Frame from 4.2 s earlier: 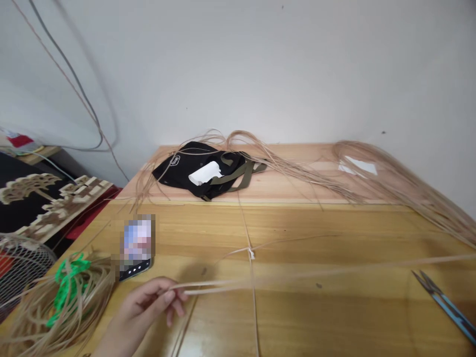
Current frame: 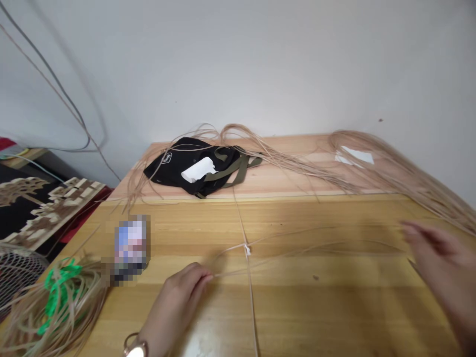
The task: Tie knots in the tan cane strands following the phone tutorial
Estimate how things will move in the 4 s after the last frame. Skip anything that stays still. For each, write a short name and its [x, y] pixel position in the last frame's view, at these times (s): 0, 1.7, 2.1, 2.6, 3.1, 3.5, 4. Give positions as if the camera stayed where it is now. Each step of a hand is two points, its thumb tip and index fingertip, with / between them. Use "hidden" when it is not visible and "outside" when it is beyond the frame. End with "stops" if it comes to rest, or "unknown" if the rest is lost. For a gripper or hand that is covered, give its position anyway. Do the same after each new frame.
folded tan cane strand: [305, 248] [318, 257] [321, 259] [319, 259] [324, 264] [330, 269] [336, 266]
left hand: [209, 277]/[210, 283] [236, 288]/[242, 290] [236, 287]/[244, 288] [234, 288]/[241, 293] [232, 295]/[239, 302] [228, 304]/[235, 296] [144, 262]/[134, 247]
right hand: [401, 232]/[396, 224] [248, 284]/[246, 293] [249, 284]/[242, 291] [247, 286]/[243, 295] [246, 292]/[244, 302] [247, 300]/[243, 311] [252, 293]/[247, 302]

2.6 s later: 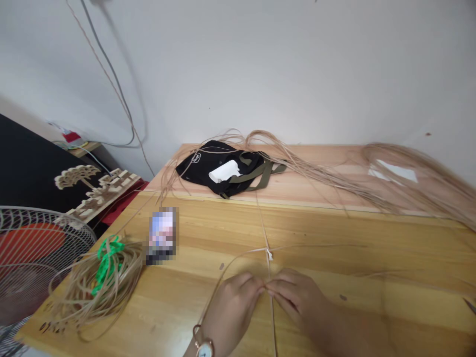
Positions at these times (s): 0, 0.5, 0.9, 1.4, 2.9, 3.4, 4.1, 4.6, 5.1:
tan cane strands with white tie: [270, 255] [270, 255] [270, 255] [270, 255] [283, 291] [285, 301] stops
folded tan cane strand: [353, 276] [360, 282] [366, 289] [371, 288] [397, 295] [410, 305] [396, 296] [392, 296] [391, 296]
left hand: [258, 289]/[264, 296] [257, 295]/[263, 304] [252, 304]/[258, 298] [174, 249]/[167, 235] [273, 285]/[283, 261] [277, 292]/[277, 273] [281, 296]/[281, 281] [285, 297]/[281, 284] [272, 295]/[280, 288]
right hand: [272, 289]/[266, 298] [271, 295]/[267, 305] [271, 303]/[265, 314] [274, 299]/[268, 307] [293, 280]/[283, 284] [287, 288]/[277, 289] [293, 279]/[283, 277] [291, 279]/[283, 279] [288, 275]/[280, 272]

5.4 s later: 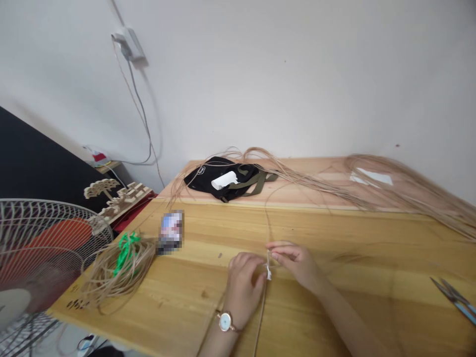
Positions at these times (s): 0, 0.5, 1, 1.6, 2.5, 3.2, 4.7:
tan cane strands with white tie: [269, 273] [271, 272] [271, 272] [271, 272] [274, 267] [274, 264] [273, 271]
folded tan cane strand: [344, 258] [341, 258] [339, 262] [337, 257] [347, 258] [346, 254] [340, 246]
left hand: [262, 274]/[268, 264] [239, 266]/[244, 258] [185, 241]/[176, 233] [254, 253]/[259, 249] [275, 269]/[276, 242] [274, 268]/[276, 242] [279, 270]/[281, 266]
right hand: [273, 255]/[268, 255] [275, 257]/[270, 258] [274, 256]/[270, 259] [277, 255]/[273, 258] [282, 253]/[277, 254] [283, 251]/[279, 249] [283, 257]/[277, 261]

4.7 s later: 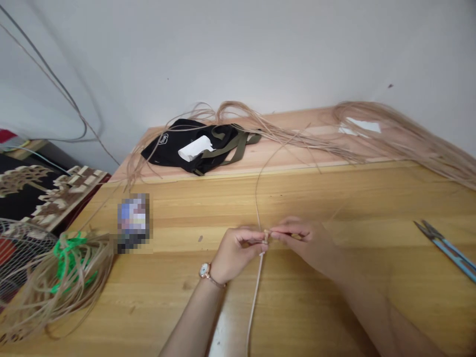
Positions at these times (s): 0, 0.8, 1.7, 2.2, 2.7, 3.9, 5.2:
folded tan cane strand: [342, 210] [336, 215] [332, 219] [336, 223] [343, 224] stops

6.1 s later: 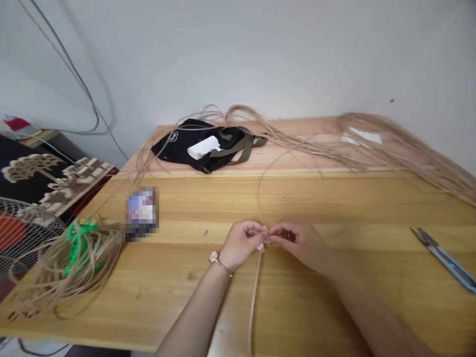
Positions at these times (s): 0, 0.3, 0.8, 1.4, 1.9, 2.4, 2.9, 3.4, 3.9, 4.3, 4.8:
folded tan cane strand: [346, 224] [344, 220] [343, 222] [344, 223] [331, 222] [346, 229] [350, 228] [356, 223] [358, 220] [355, 223] [353, 229]
right hand: [271, 237]/[269, 240] [277, 240]/[271, 236] [276, 246]/[269, 242] [277, 243]/[270, 239] [279, 242]/[270, 239] [268, 237]/[266, 232] [267, 230]/[259, 233] [268, 232]/[261, 229] [272, 234]/[267, 234] [274, 233]/[271, 243] [275, 234]/[271, 239]

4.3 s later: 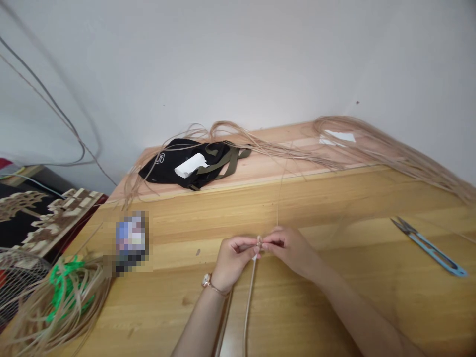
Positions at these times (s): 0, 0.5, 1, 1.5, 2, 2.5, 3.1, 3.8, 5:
folded tan cane strand: [335, 224] [334, 230] [334, 235] [338, 236] [342, 237] [344, 238] [345, 235] [344, 235] [317, 223]
left hand: [263, 249]/[262, 242] [263, 249]/[261, 243] [261, 250]/[256, 240] [260, 252]/[257, 243] [261, 249]/[252, 249] [258, 249]/[251, 250] [258, 250]/[250, 250] [258, 251]/[250, 249] [154, 247]/[144, 240]

